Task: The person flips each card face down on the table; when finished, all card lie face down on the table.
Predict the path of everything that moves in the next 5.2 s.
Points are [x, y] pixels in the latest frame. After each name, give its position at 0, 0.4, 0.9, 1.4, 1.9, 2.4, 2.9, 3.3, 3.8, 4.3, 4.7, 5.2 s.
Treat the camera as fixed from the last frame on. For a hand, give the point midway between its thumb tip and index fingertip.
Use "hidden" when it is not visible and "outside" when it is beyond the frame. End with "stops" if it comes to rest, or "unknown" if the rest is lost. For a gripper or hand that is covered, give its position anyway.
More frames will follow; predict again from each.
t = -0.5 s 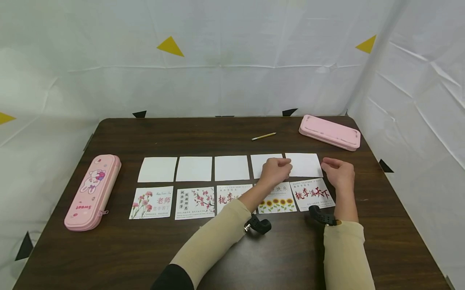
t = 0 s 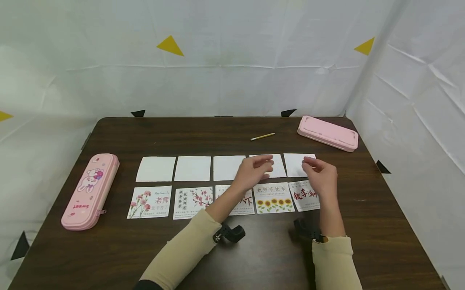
carnation card with white back: [150, 202] [150, 202] [150, 202] [150, 202] [150, 202] [148, 204] [146, 204] [142, 198] [141, 199] [147, 202] stops
left hand: [271, 159] [209, 162] [139, 185] [137, 194] [139, 192] [134, 193] [134, 192] [127, 191] [125, 194] [132, 201] [130, 206] [129, 207]
right hand: [302, 160] [238, 177] [181, 200] [173, 201] [173, 200] [174, 198] [172, 199] [170, 196] [168, 200] [171, 204] [169, 206] [168, 209]

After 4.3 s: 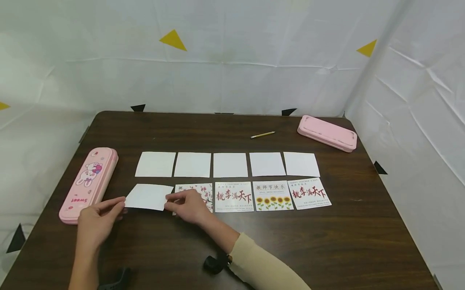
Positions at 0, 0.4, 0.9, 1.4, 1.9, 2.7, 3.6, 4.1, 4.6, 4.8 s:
plum blossom card with white back: [200, 191] [200, 191] [200, 191] [200, 191] [200, 191] [193, 199] [192, 200] [190, 199] [190, 195] [190, 194]
left hand: [131, 197] [128, 201] [128, 203] [137, 198] [178, 199] [183, 199] [181, 197] [175, 193] [173, 193] [172, 190]
right hand: [170, 200] [169, 202] [167, 205] [191, 196] [210, 194] [212, 194] [210, 192] [212, 192] [211, 190] [212, 188]

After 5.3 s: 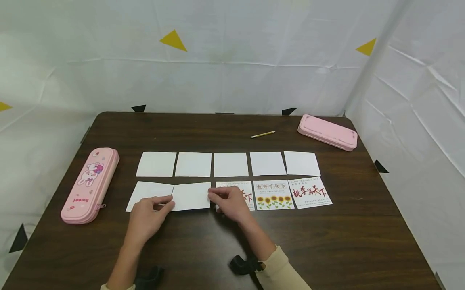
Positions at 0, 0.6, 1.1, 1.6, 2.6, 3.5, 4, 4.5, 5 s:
red calligraphy card with white back: [242, 191] [242, 191] [242, 191] [242, 191] [235, 197] [232, 196] [232, 196] [233, 197] [235, 198]
left hand: [177, 197] [179, 198] [180, 196] [212, 196] [222, 197] [219, 195] [219, 195] stops
right hand: [211, 192] [210, 194] [213, 194] [247, 185] [253, 189] [252, 191] [251, 186] stops

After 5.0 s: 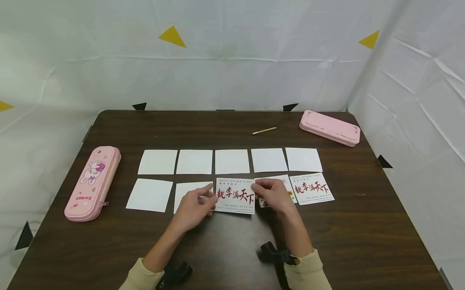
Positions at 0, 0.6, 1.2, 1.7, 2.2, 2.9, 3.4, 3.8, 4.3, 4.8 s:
sunflower card with white back: [286, 185] [286, 185] [286, 185] [286, 185] [286, 185] [286, 185] [286, 185] [276, 191] stops
left hand: [219, 189] [218, 189] [219, 196] [219, 198] [218, 198] [217, 196] [238, 198] [263, 201] [264, 201] [263, 197]
right hand: [253, 184] [254, 181] [252, 191] [249, 196] [248, 197] [250, 194] [283, 185] [290, 187] stops

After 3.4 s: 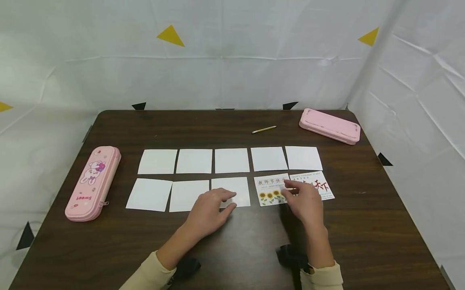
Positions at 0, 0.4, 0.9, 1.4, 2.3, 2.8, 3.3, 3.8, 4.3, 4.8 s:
left hand: [238, 197] [263, 200] [264, 199] [262, 196] [262, 195] [261, 191] [259, 193] [261, 196] [265, 200] [265, 201]
right hand: [283, 184] [290, 186] [290, 186] [290, 186] [292, 181] [298, 176] [294, 186] stops

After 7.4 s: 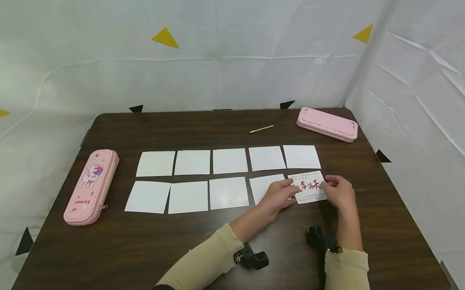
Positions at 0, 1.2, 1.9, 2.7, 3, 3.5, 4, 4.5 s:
red calligraphy card with white back: [308, 187] [305, 186] [307, 189] [306, 189] [308, 187] [316, 184] [320, 181] [316, 187]
right hand: [323, 179] [318, 178] [322, 179] [325, 187] [325, 188] [327, 182] [333, 175] [326, 178]

